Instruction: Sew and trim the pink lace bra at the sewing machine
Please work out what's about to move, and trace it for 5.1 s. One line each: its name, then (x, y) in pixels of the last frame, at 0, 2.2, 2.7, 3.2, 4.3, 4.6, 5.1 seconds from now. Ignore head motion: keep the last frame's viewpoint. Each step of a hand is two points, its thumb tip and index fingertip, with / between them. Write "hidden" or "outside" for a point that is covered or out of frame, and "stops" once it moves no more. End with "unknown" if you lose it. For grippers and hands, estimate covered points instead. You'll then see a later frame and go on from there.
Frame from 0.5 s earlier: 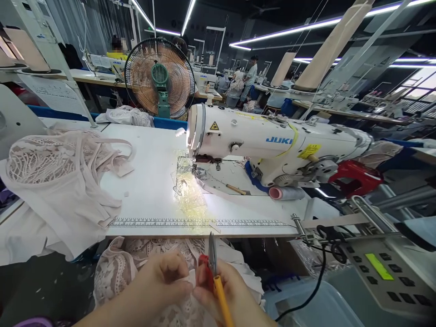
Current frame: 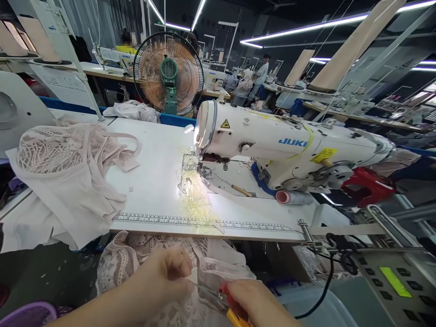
scissors with red and orange handles: (227, 304) hidden (228, 248) (173, 214) (164, 208) (162, 205) (158, 203)
pink lace bra: (201, 300) (185, 296) (175, 272) (162, 192) (151, 190) stops
left hand: (190, 290)/(180, 282) (180, 276)/(169, 275) (173, 224)/(161, 228) (129, 202)/(126, 206) (143, 222)/(160, 216) (146, 223)/(162, 216) (141, 224)/(160, 218)

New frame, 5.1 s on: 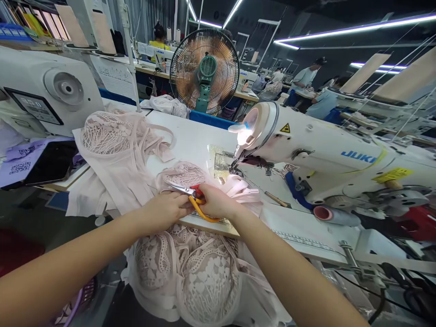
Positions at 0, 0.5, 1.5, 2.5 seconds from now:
left hand: (179, 212)/(195, 210) (176, 213)/(191, 213) (163, 194)/(161, 180) (160, 193)/(161, 181)
right hand: (195, 207)/(193, 198) (197, 209)/(196, 199) (199, 209)/(198, 203) (202, 210)/(199, 205)

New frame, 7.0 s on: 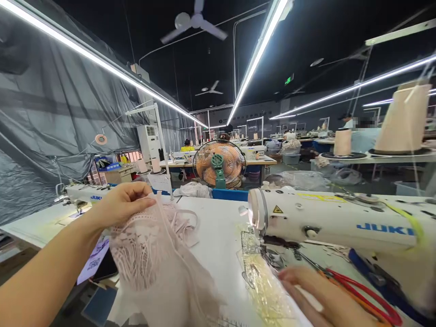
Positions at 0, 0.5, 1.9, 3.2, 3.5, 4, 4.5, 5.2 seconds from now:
pink lace bra: (153, 259) (171, 293) (217, 269) (230, 266) (230, 266) (229, 267) (229, 269) (226, 269)
left hand: (154, 200)/(145, 206) (172, 225)/(165, 230) outside/(232, 322) (214, 312)/(227, 309) (214, 315)/(229, 313) (209, 319)/(228, 315) (206, 316)/(217, 309) (190, 290)/(194, 289)
right hand: (286, 286)/(280, 286) (215, 311)/(211, 289) (243, 292)/(243, 302) (251, 317)/(241, 314) (253, 314)/(245, 317) (241, 324)/(230, 314) outside outside/(232, 326)

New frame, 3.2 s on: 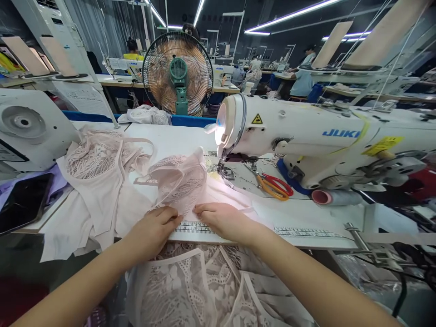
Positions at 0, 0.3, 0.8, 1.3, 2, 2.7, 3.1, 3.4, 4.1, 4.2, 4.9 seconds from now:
left hand: (171, 227)/(183, 220) (171, 229)/(184, 222) (166, 232)/(184, 223) (162, 232)/(173, 223) (144, 217)/(149, 214) (140, 222)/(141, 221) stops
right hand: (204, 220)/(195, 219) (206, 218)/(198, 220) (195, 228)/(186, 224) (198, 233)/(188, 230) stops

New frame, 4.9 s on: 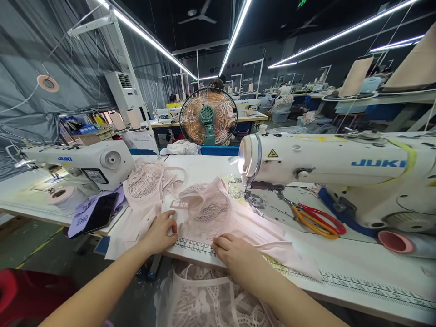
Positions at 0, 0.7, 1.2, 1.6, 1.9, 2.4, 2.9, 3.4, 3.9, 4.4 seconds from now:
left hand: (173, 236)/(176, 234) (174, 236)/(176, 234) (173, 236)/(176, 235) (173, 236)/(176, 235) (173, 236)/(176, 235) (174, 236)/(175, 235) (174, 235)/(176, 235) (175, 230)/(175, 234) (200, 255)/(214, 247) (199, 249)/(214, 245)

